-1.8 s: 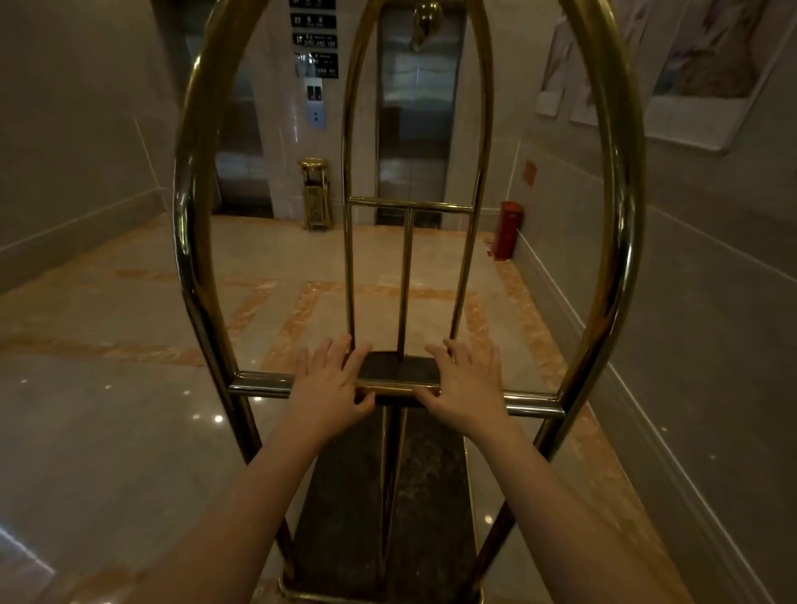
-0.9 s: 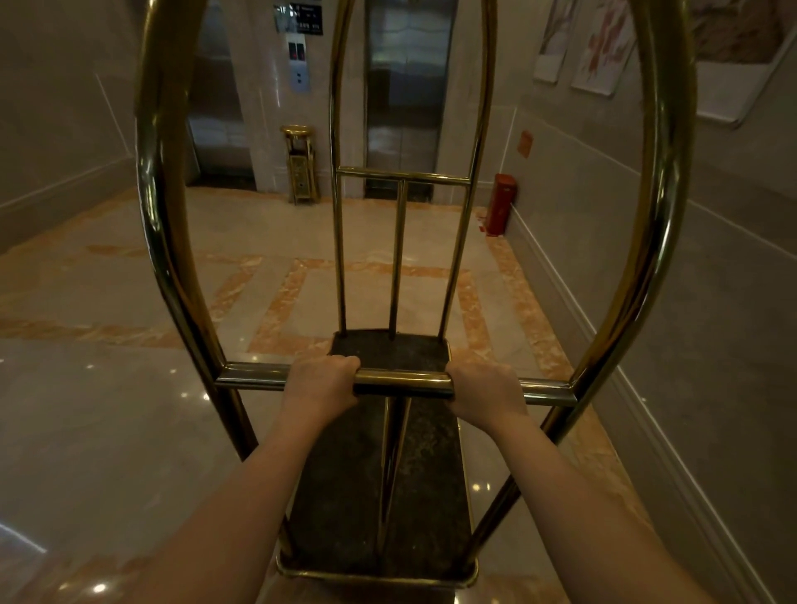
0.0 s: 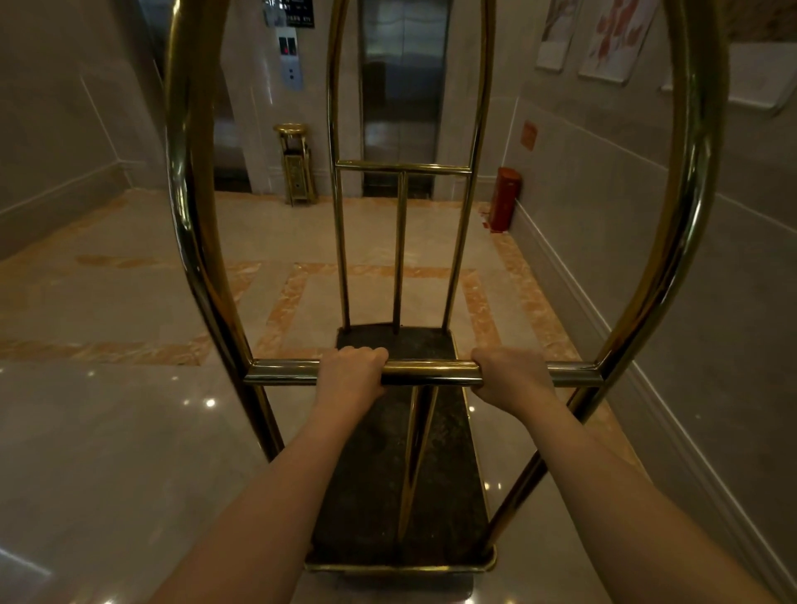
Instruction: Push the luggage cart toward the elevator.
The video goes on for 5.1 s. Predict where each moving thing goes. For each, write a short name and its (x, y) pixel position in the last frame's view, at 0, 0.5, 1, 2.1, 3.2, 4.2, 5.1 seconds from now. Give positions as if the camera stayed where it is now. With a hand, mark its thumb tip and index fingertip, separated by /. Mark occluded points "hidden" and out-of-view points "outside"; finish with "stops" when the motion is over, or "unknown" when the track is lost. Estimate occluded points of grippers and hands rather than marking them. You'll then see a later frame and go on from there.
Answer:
brass luggage cart: (425, 372) (416, 318) (410, 276) (404, 214) (404, 179) (405, 155) (405, 141)
left hand: (386, 379)/(382, 369) (385, 323)/(382, 313) (384, 281)/(382, 273) (384, 216)/(382, 210) (387, 181)/(386, 176) (392, 157)/(390, 152) (393, 143)/(392, 138)
right hand: (471, 377)/(474, 370) (457, 320)/(457, 310) (444, 279)/(447, 272) (428, 215)/(432, 211) (423, 181)/(426, 178) (422, 157)/(424, 154) (419, 141)/(421, 138)

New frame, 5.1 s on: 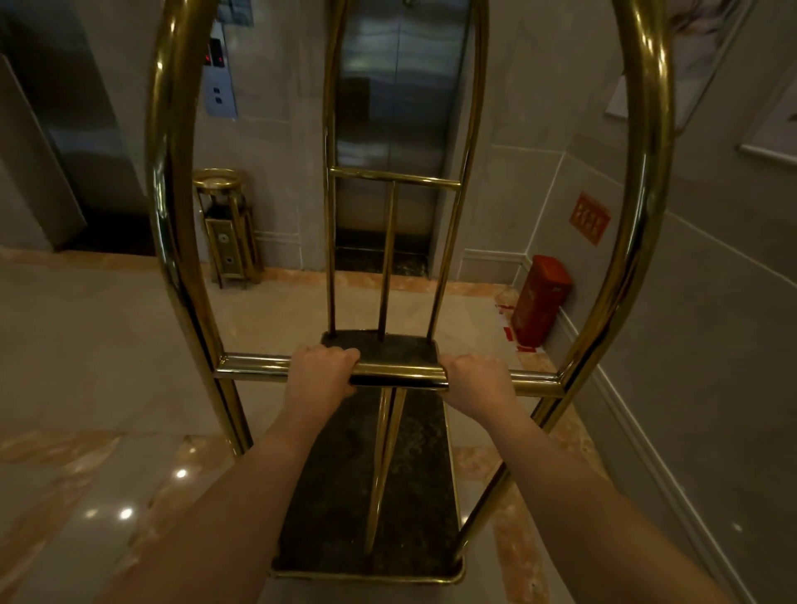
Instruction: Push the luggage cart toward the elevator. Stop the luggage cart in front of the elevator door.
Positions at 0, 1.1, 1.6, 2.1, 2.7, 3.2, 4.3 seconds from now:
brass luggage cart: (392, 375) (393, 266) (394, 243) (394, 221) (393, 204) stops
left hand: (353, 378)/(351, 366) (367, 270)/(365, 262) (369, 246)/(369, 238) (372, 224)/(371, 217) (374, 209)/(374, 202) (376, 200)/(376, 193) (378, 202)/(377, 195)
right hand: (436, 378)/(441, 366) (423, 269)/(425, 262) (419, 245)/(421, 239) (418, 223)/(419, 220) (415, 207)/(417, 202) (413, 199)/(415, 195) (414, 199)/(416, 195)

